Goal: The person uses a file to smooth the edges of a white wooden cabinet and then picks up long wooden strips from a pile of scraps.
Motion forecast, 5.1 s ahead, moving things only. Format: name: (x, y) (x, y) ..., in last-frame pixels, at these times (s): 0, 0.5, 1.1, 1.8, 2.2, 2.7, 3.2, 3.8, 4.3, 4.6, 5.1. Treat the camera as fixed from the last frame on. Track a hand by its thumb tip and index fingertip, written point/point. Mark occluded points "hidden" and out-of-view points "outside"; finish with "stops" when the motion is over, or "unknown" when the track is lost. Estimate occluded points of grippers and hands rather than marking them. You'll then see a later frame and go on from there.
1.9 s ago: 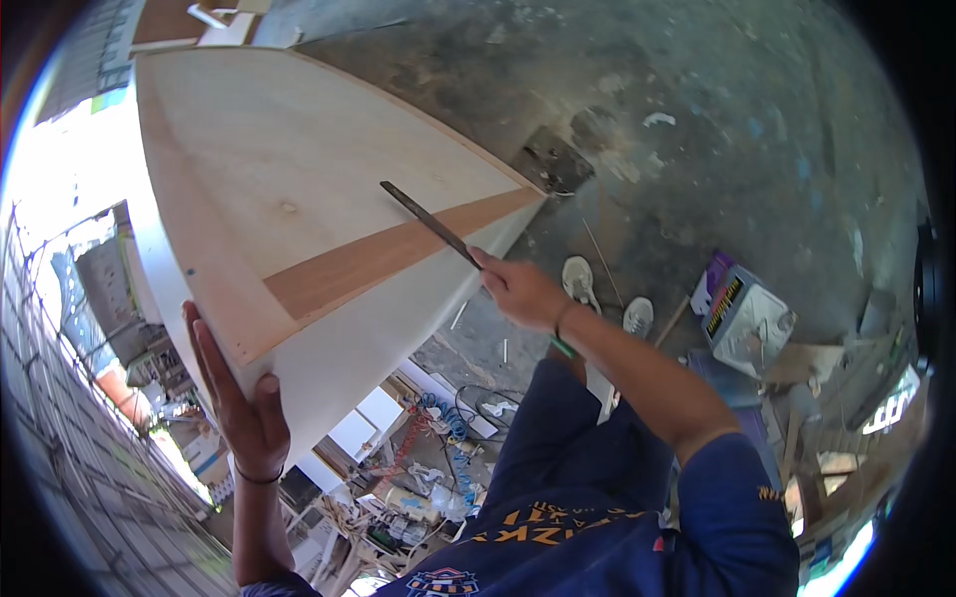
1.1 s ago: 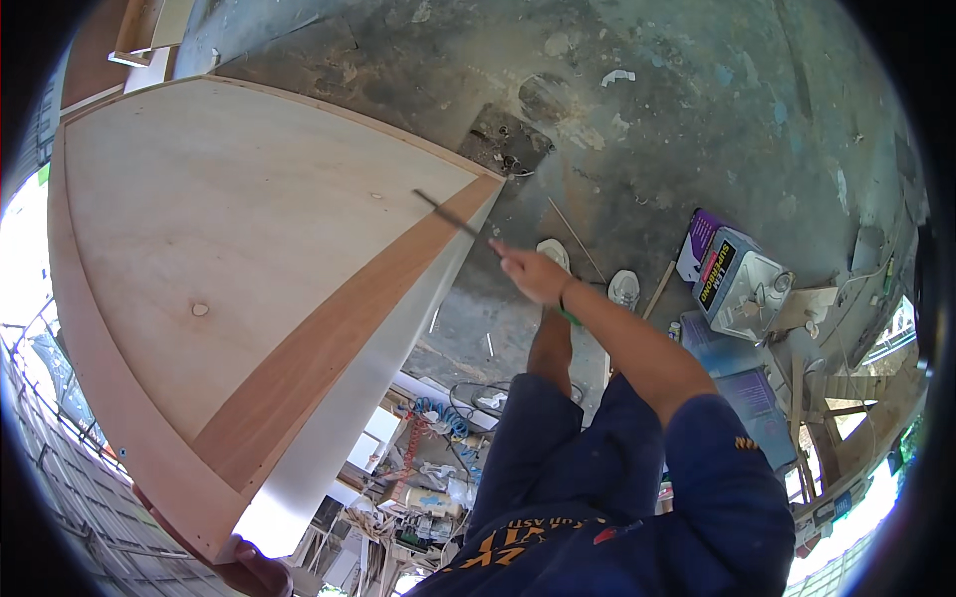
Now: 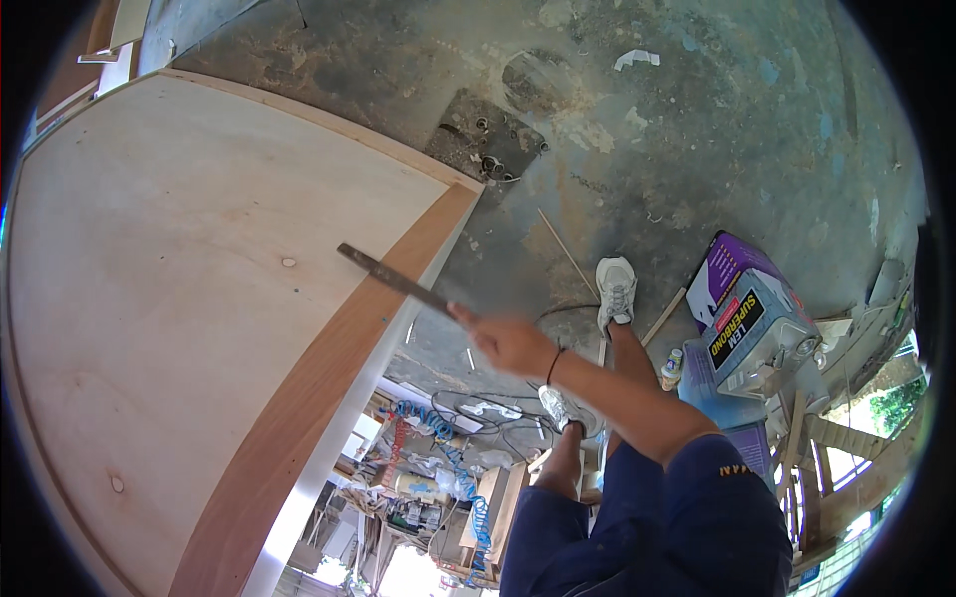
metal file with green handle: (426, 297) (529, 252) (683, 386) outside (286, 575) (276, 571) (275, 572) (275, 570) (274, 567) (270, 571) (259, 563)
left hand: (206, 585)/(179, 573) outside (274, 584)/(246, 580) (315, 591)/(294, 560) outside/(269, 565) outside/(272, 571) outside/(272, 574) outside/(277, 573) (297, 590)/(281, 573) (288, 589)/(278, 568) (271, 564)/(257, 541)
right hand: (478, 336)/(456, 309) (542, 274)/(534, 257) (681, 386)/(694, 345) outside outside/(322, 593) outside/(309, 593) outside/(308, 596) outside/(314, 593) (323, 596)/(315, 588) (314, 594)/(312, 585) (305, 587)/(315, 577)

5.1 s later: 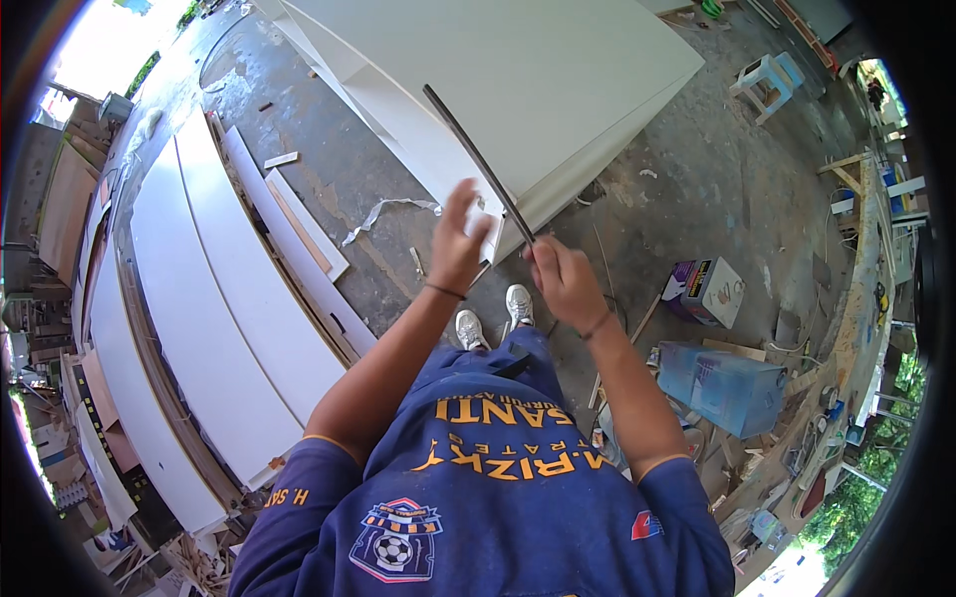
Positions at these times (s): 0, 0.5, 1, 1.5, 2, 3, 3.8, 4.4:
metal file with green handle: (493, 179) (547, 204) (513, 191) (531, 183) (518, 188) (514, 223) (466, 197) (465, 216)
left hand: (485, 206)/(472, 184) (492, 53)/(451, 38) (470, 31)/(459, 41) (470, 17)/(461, 36) (465, 28)/(445, 41) (413, 112)/(403, 101) (369, 120)/(391, 105) (407, 129)/(421, 110)
right hand: (539, 246)/(533, 260) (582, 274)/(576, 291) (553, 254)/(555, 274) (567, 248)/(570, 267) (560, 246)/(561, 258) (554, 277)/(554, 283) (506, 240)/(510, 248) (505, 252)/(508, 257)

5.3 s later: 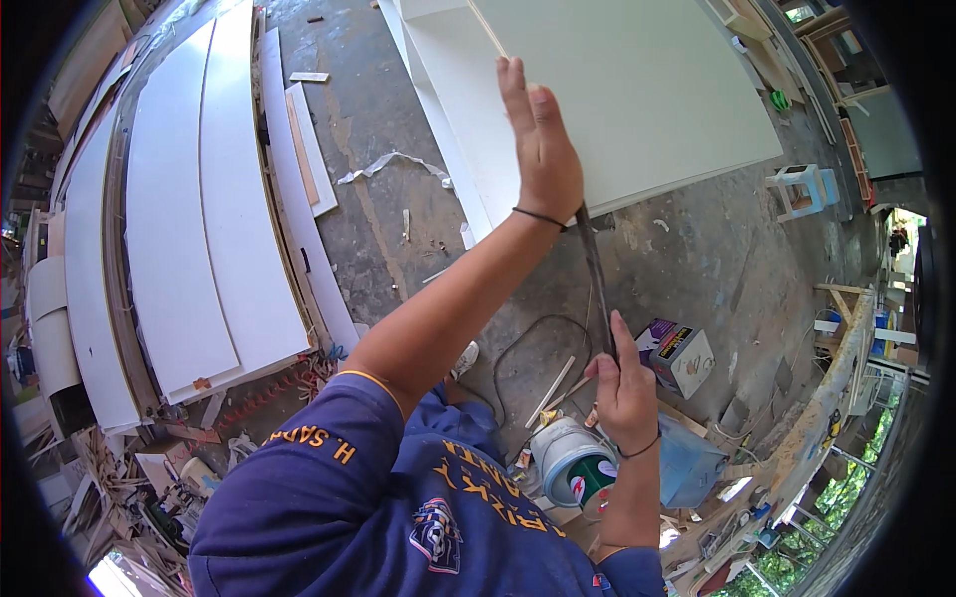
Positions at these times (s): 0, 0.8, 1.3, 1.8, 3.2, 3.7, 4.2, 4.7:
metal file with green handle: (592, 257) (542, 262) (535, 268) (518, 230) (537, 246) (523, 240) (523, 229) (499, 206)
left hand: (534, 90)/(512, 66) (517, 134)/(539, 153) (518, 132)/(537, 145) (506, 96)/(517, 84) (536, 128)/(556, 115) (524, 135)/(531, 106) (518, 135)/(526, 112) (485, 114)/(494, 96)
right hand: (603, 356)/(614, 311) (554, 321)/(562, 299) (546, 348)/(555, 322) (532, 300)/(536, 280) (537, 313)/(545, 293) (527, 303)/(533, 283) (523, 288)/(528, 275) (507, 255)/(511, 250)

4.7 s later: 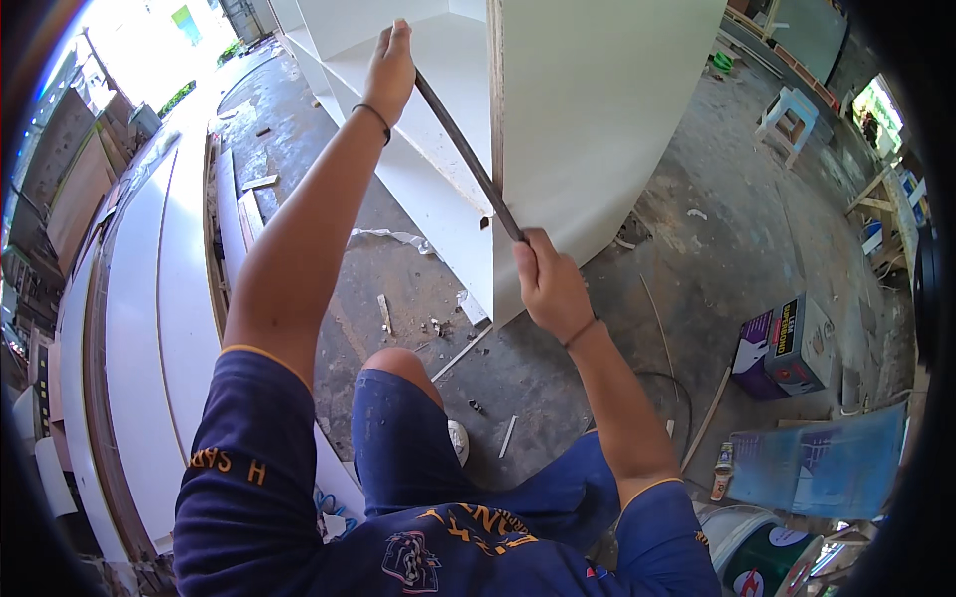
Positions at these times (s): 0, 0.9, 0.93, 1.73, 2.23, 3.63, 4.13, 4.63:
metal file with green handle: (478, 170) (511, 235) (502, 225) (458, 234) (481, 283) (486, 313) (493, 328) (497, 340)
left hand: (404, 25)/(417, 27) (454, 114)/(451, 90) (433, 116)/(431, 91) (387, 139)/(389, 131) (400, 172)/(422, 163) (435, 226)/(442, 214) unknown
right hand: (524, 256)/(527, 248) (545, 321)/(549, 317) (530, 308)/(535, 304) (499, 302)/(506, 300) (498, 311)/(506, 312) (513, 345)/(520, 345) (512, 353)/(519, 353) (515, 364)/(523, 366)

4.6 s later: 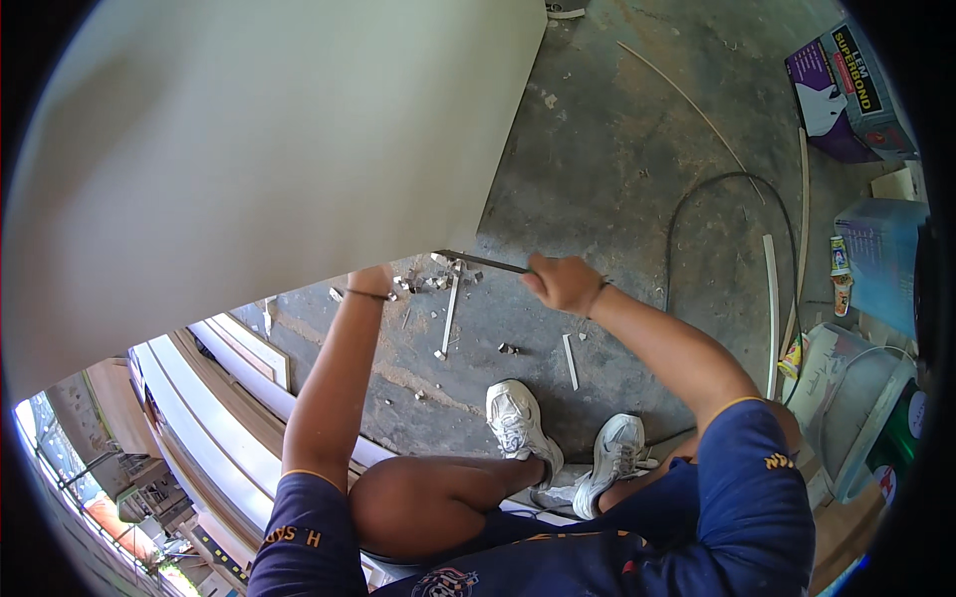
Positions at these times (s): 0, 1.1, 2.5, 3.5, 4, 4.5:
metal file with green handle: (478, 260) (442, 257) (480, 217) (505, 225) (489, 228) (447, 240)
left hand: (346, 207)/(356, 188) (297, 269)/(336, 220) (317, 241)/(346, 205) (367, 238)/(394, 215) (368, 224)/(396, 209) (339, 249)/(334, 222)
right hand: (522, 278)/(534, 269) (527, 308)/(543, 298) (518, 263)/(526, 253) (539, 264)/(546, 256) (519, 261)/(531, 256) (516, 300)/(528, 282)

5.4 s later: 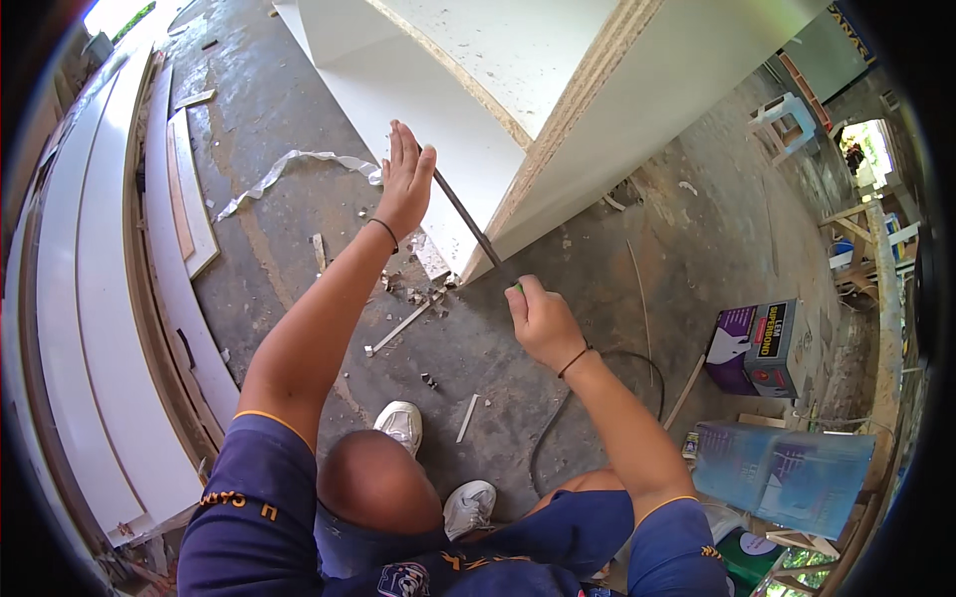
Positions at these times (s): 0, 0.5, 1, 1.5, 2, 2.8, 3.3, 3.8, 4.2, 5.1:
metal file with green handle: (469, 224) (478, 271) (450, 302) (457, 272) (462, 265) (454, 262) (457, 267) (455, 263) (456, 269) (441, 259)
left hand: (433, 150)/(405, 119) (427, 232)/(415, 210) (472, 327)/(438, 262) (488, 310)/(469, 261) (483, 304)/(479, 270) (478, 300)/(478, 269) (478, 300)/(479, 268) (479, 299)/(481, 265) (476, 309)/(474, 264) (476, 298)/(450, 252)
right hand: (515, 296)/(522, 289) (531, 327)/(539, 320) (478, 283)/(483, 281) (488, 250)/(486, 250) (489, 243)/(499, 243) (483, 244)/(489, 244) (486, 248)/(495, 252) (486, 242)/(491, 243) (480, 241)/(487, 244) (468, 238)/(475, 238)

